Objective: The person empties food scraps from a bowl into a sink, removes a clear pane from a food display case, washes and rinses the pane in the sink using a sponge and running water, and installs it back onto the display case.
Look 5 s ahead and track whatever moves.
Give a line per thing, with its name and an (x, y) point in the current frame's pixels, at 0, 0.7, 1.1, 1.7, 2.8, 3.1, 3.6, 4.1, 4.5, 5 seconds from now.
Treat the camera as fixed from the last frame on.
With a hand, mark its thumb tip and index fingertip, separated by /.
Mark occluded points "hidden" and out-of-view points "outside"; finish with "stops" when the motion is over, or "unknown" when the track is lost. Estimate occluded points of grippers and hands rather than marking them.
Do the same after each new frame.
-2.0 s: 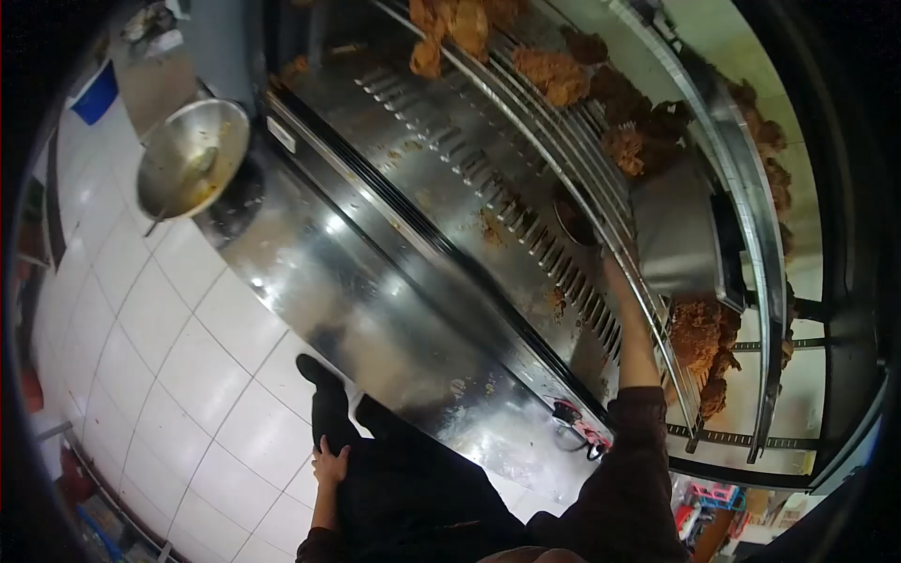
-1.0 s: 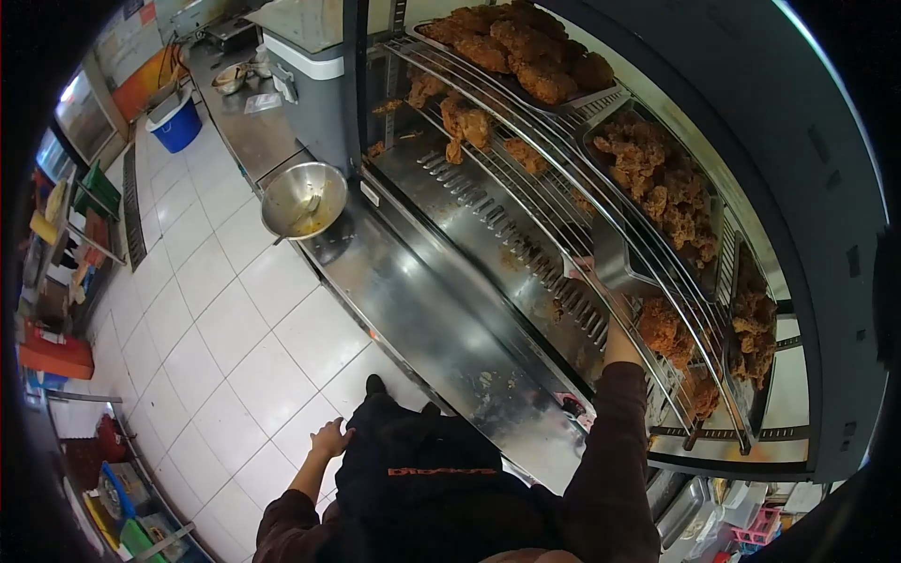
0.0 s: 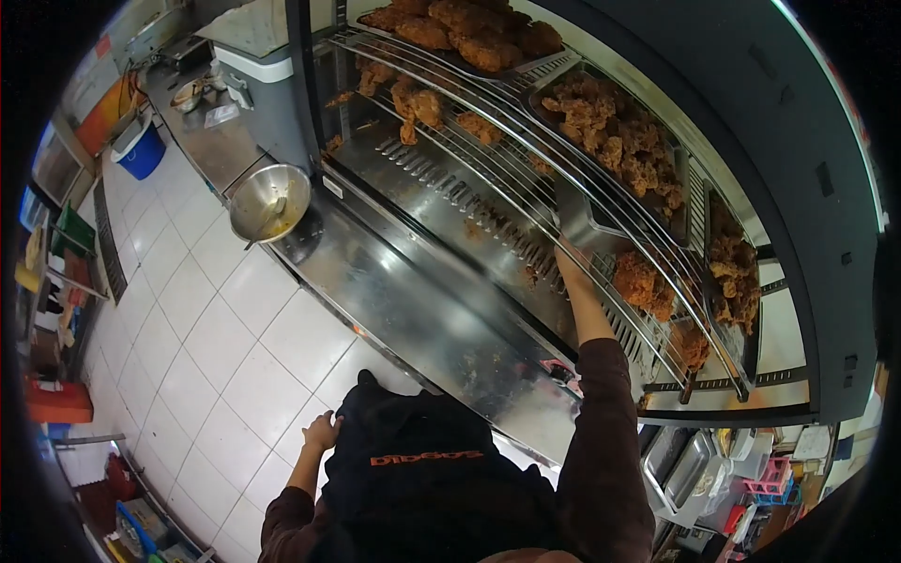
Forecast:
small steel cup: (536, 220) (523, 247) (470, 307) (415, 327) (273, 270) (126, 202) (96, 183) (86, 154) (70, 151) (74, 143)
white folded tissue: (539, 237) (537, 263) (489, 349) (461, 345) (284, 248) (129, 179) (99, 169) (89, 145) (73, 142) (76, 135)
left hand: (342, 418)/(331, 413) (345, 401)/(336, 395) (346, 399)/(336, 390) (341, 439)/(329, 432) (105, 310)/(106, 301) unknown
right hand: (559, 234)/(562, 223) (549, 273)/(542, 261) (504, 354)/(492, 346) (464, 357)/(463, 340) (281, 259)/(289, 269) (126, 185)/(131, 183) (98, 171)/(101, 169) (88, 146)/(90, 144) (72, 144)/(74, 142) (75, 137)/(77, 135)

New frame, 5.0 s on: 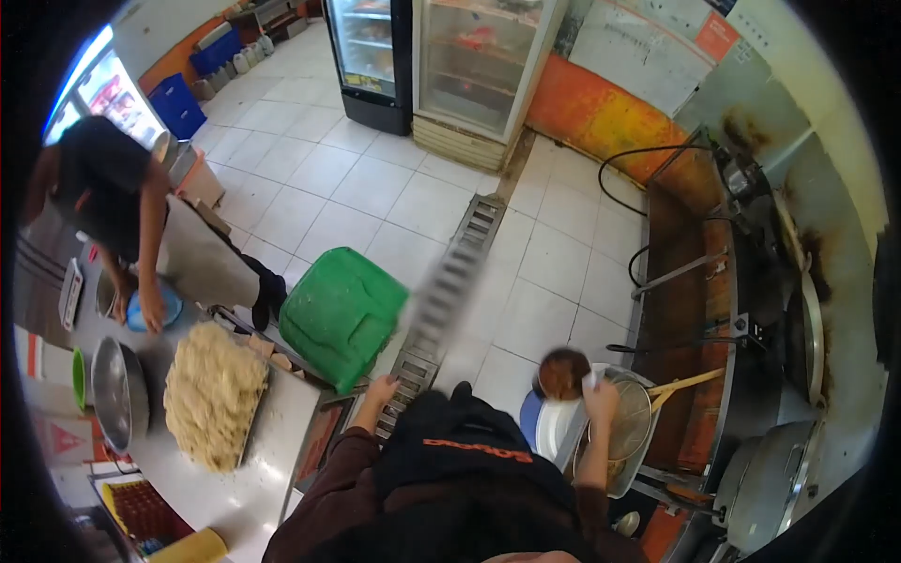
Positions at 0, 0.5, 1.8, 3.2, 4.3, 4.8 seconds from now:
small steel cup: (563, 374) (515, 112) (298, 27) outside outside outside
white folded tissue: (591, 380) (537, 114) (306, 22) outside hidden hidden
left hand: (399, 386)/(392, 382) (364, 240)/(358, 245) outside (258, 22)/(258, 25) (275, 14)/(276, 16) (269, 14)/(270, 15)
right hand: (584, 384)/(593, 391) (532, 115)/(541, 122) (306, 21)/(309, 22) outside outside outside

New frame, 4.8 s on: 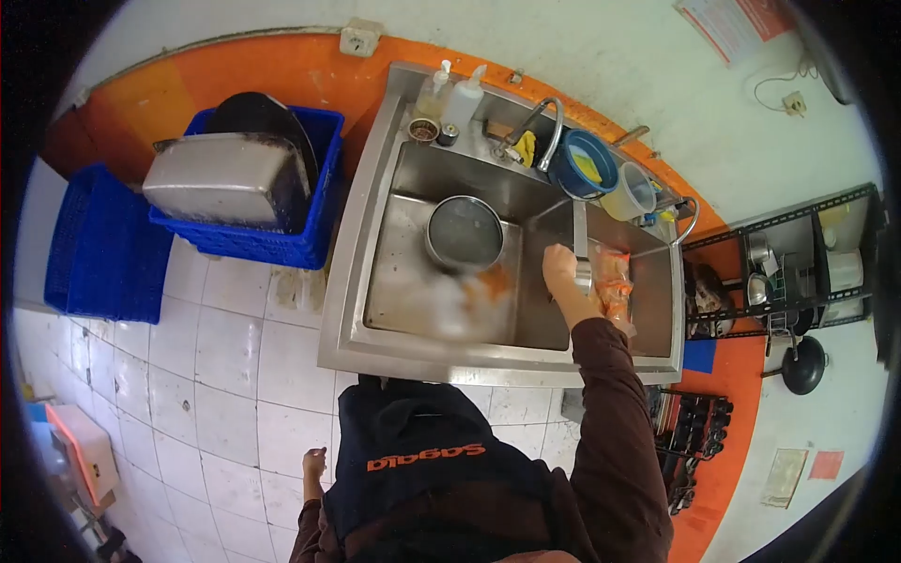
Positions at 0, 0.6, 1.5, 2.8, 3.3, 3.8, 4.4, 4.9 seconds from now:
small steel cup: (580, 274) (535, 281) (414, 297) (406, 284) stops
white folded tissue: hidden (563, 287) (428, 287) (465, 240) (432, 262) (499, 224) (549, 242) (704, 400)
round metal pan: (465, 234) (465, 234) (465, 234) (448, 222) (438, 223) stops
left hand: (326, 446)/(324, 450) (319, 425)/(315, 427) (341, 469)/(339, 474) (413, 419)/(407, 418) (409, 432)/(404, 431) (407, 427)/(402, 426) (404, 422)/(399, 421) (397, 386)/(391, 385)
right hand: (553, 259)/(554, 261) (558, 290)/(562, 293) (432, 290)/(431, 286) (465, 240)/(461, 242) (436, 264)/(435, 266) (494, 229)/(498, 224) (550, 248)/(552, 243) (699, 399)/(700, 404)

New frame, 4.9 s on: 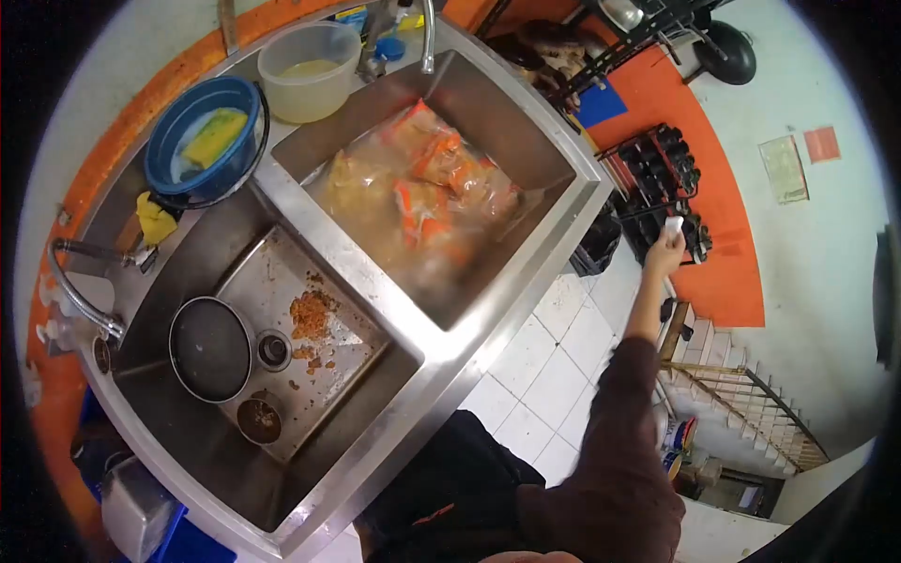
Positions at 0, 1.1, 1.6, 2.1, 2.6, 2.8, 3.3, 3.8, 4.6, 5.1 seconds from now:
left hand: (351, 492)/(349, 489) (399, 515)/(401, 510) (402, 515)/(404, 510) (404, 512)/(406, 507) stops
right hand: (665, 232)/(670, 234) (280, 337)/(270, 304) (297, 343)/(284, 334) (243, 415)/(237, 410) (326, 325)/(325, 310) (301, 349)/(279, 322) (308, 376)/(298, 375) (260, 382)/(255, 382) (298, 368)/(271, 343) (286, 353)/(285, 348)

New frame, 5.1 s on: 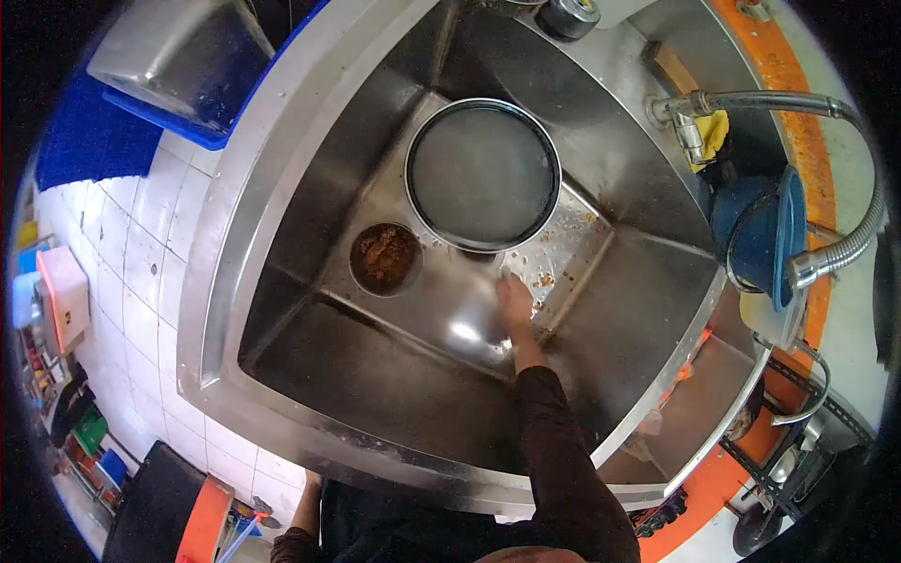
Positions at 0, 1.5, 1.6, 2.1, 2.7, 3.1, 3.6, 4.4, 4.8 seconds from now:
small steel cup: (384, 259) (384, 259) (384, 259) (384, 259) (384, 259) (384, 259) (384, 259) (458, 283) (445, 338)
right hand: (491, 285)/(498, 284) (508, 301)/(513, 284) (509, 296)/(512, 284) (419, 278)/(428, 285) (722, 172)/(693, 165) (589, 222)/(578, 225) (535, 287)/(518, 289) (466, 301)/(473, 295) (515, 330)/(514, 320)

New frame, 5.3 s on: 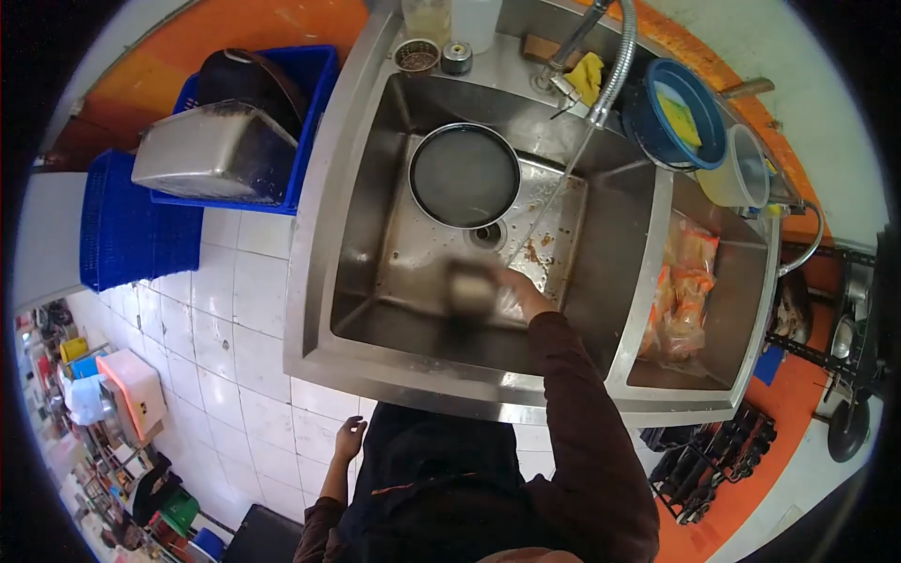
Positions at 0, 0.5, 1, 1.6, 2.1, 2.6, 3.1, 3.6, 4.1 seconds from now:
small steel cup: (472, 289) (480, 292) (500, 272) (515, 291) (530, 262) (724, 393) (737, 473) (738, 472) (722, 469)
left hand: (364, 423)/(361, 418) (363, 424)/(359, 421) (361, 408)/(356, 403) (342, 396)/(336, 391) (342, 392)/(335, 384) (380, 390)/(378, 386) (462, 438)/(457, 432) (493, 455)/(484, 452) (492, 459)/(480, 455)
right hand: (479, 275)/(490, 265) (485, 284)/(487, 280) (518, 288)/(522, 264) (534, 303)/(536, 283) (552, 283)/(555, 262) (713, 427)/(729, 410) (740, 465)/(750, 459) (741, 462)/(752, 457) (719, 476)/(729, 478)

